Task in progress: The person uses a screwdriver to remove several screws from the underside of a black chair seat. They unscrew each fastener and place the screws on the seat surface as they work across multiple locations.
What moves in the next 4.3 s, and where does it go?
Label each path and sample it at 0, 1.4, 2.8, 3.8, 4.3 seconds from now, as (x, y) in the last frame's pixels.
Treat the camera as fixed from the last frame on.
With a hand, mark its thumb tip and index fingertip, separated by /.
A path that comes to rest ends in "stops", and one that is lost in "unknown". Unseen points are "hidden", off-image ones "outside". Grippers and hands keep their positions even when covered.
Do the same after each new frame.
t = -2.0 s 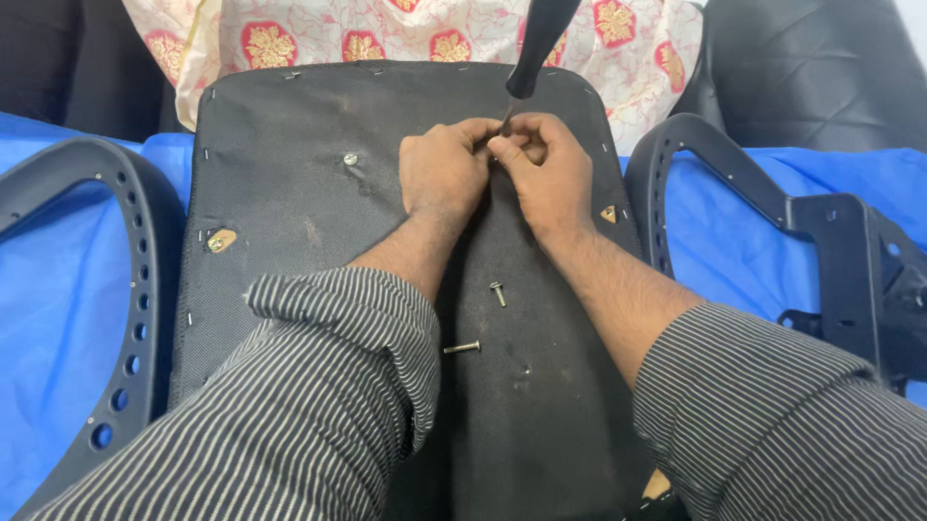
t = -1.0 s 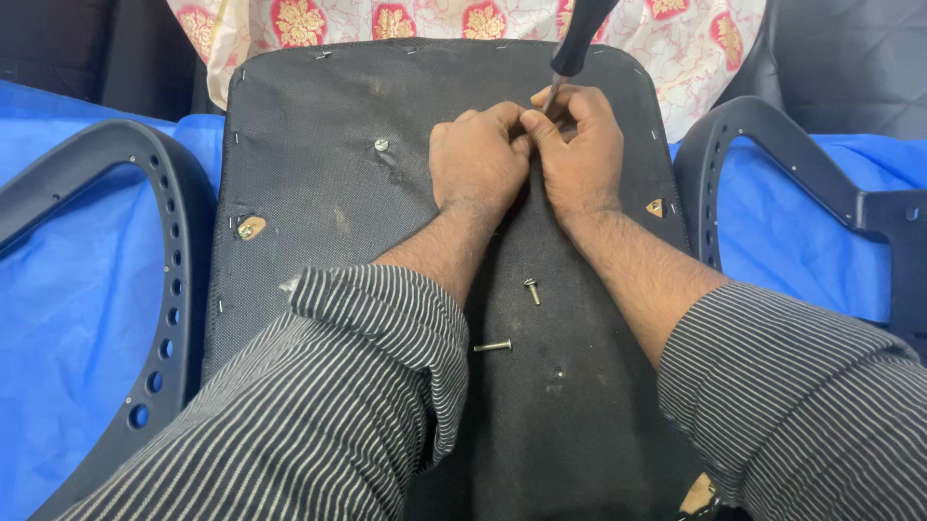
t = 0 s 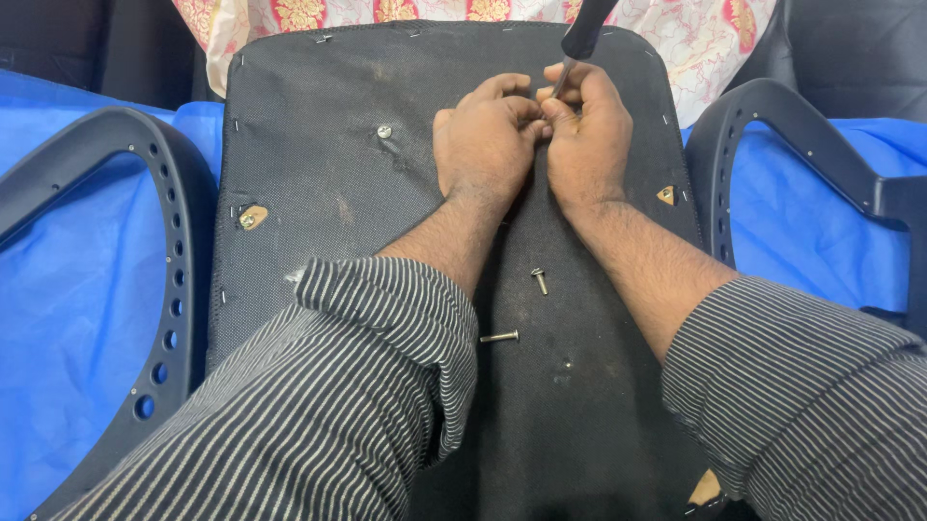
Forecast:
black-handled screwdriver: (584, 33) (601, 39) (601, 27) (601, 38) (635, 24)
right hand: (554, 100)/(552, 75) (548, 100)/(563, 85) (553, 100)/(555, 72) (551, 99)/(554, 79) (590, 39)/outside

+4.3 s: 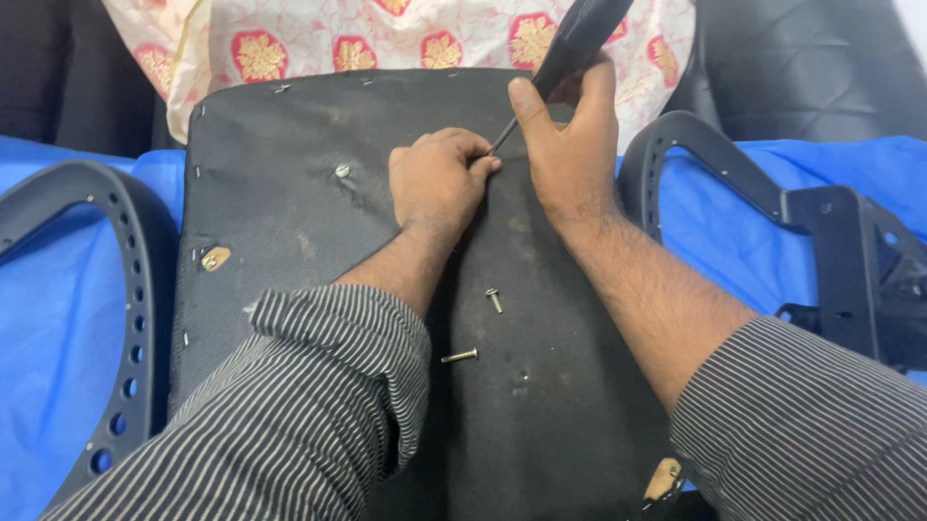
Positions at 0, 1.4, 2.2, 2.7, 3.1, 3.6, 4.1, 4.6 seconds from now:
black-handled screwdriver: (553, 72) (509, 92) (502, 121) (512, 121) (511, 127) (501, 133) (511, 127) (510, 130)
left hand: (497, 162)/(487, 155) (497, 234)/(488, 186) (484, 241)/(473, 188) stops
right hand: (518, 86)/(554, 51) (500, 35)/outside (508, 91)/(523, 38) (541, 109)/(542, 70) (489, 91)/(549, 36) (519, 124)/(506, 102) (531, 122)/(540, 74) (505, 106)/(547, 31)

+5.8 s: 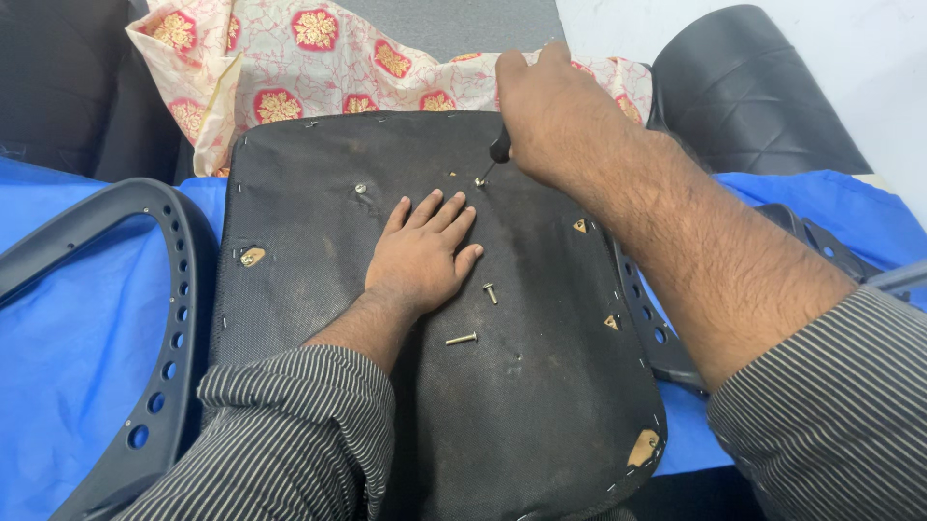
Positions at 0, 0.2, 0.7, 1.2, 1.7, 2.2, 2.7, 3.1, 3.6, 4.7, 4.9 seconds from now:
right hand: (522, 143)/(526, 89) (508, 146)/(521, 98) (499, 108)/(536, 89) (498, 127)/(527, 65) (507, 144)/(498, 96) (510, 145)/(507, 127) (492, 132)/(506, 101) (488, 142)/(482, 87) (490, 132)/(502, 107) (505, 139)/(513, 79) (505, 112)/(550, 73)

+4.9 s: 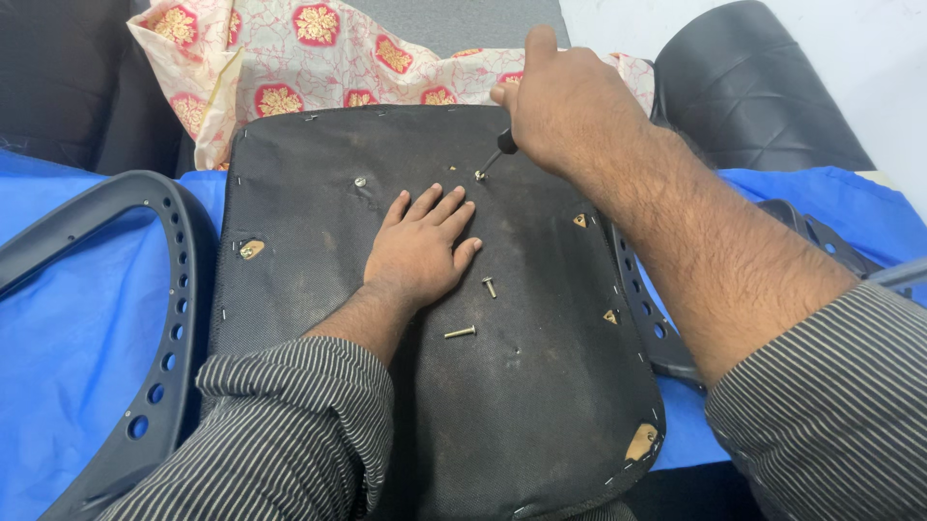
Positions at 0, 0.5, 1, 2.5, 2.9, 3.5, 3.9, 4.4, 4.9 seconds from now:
black-handled screwdriver: (508, 139) (501, 135) (496, 144) (502, 134) (498, 139) (500, 106) (499, 94) (506, 93) (511, 92)
right hand: (506, 105)/(550, 66) (501, 136)/(507, 77) (505, 129)/(513, 82) (520, 134)/(498, 104) (494, 118)/(515, 60) (489, 66)/(505, 7) (486, 55)/outside (500, 61)/outside (510, 60)/outside

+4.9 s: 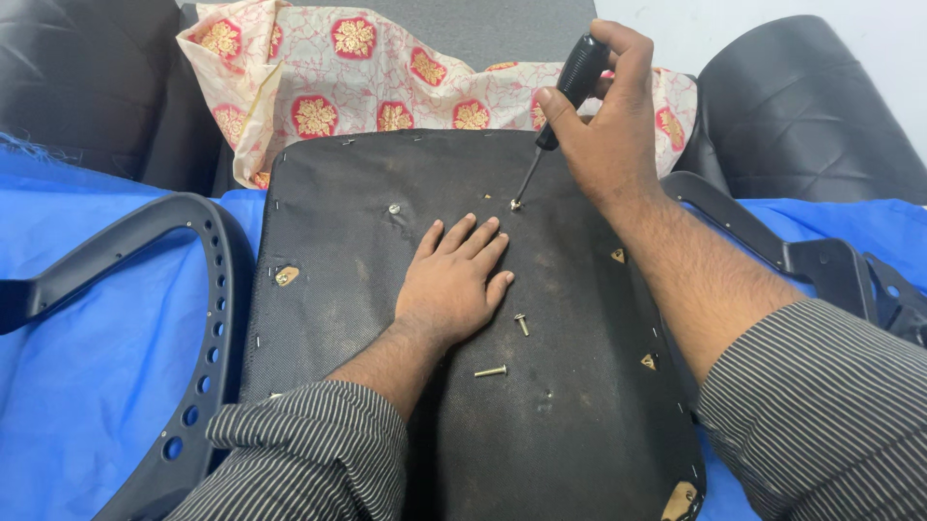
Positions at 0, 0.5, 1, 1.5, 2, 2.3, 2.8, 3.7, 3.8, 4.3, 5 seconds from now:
right hand: (555, 95)/(604, 32) (553, 88)/(592, 39) (563, 84)/(599, 39) (555, 124)/(619, 57) (517, 177)/(524, 159) (520, 170)/(518, 156) (521, 181)/(525, 166) (521, 183)/(519, 162) (525, 182)/(519, 161) (513, 183)/(515, 166) (517, 182)/(524, 160)

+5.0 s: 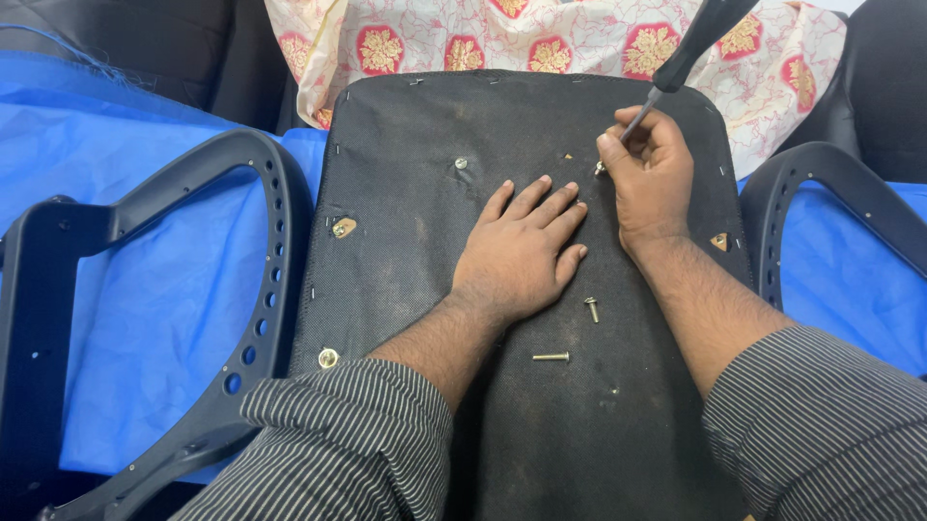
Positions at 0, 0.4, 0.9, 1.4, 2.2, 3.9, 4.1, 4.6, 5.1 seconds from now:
black-handled screwdriver: (676, 68) (660, 64) (667, 69) (664, 73) (674, 68) (687, 71) (667, 81) (646, 74) (654, 82)

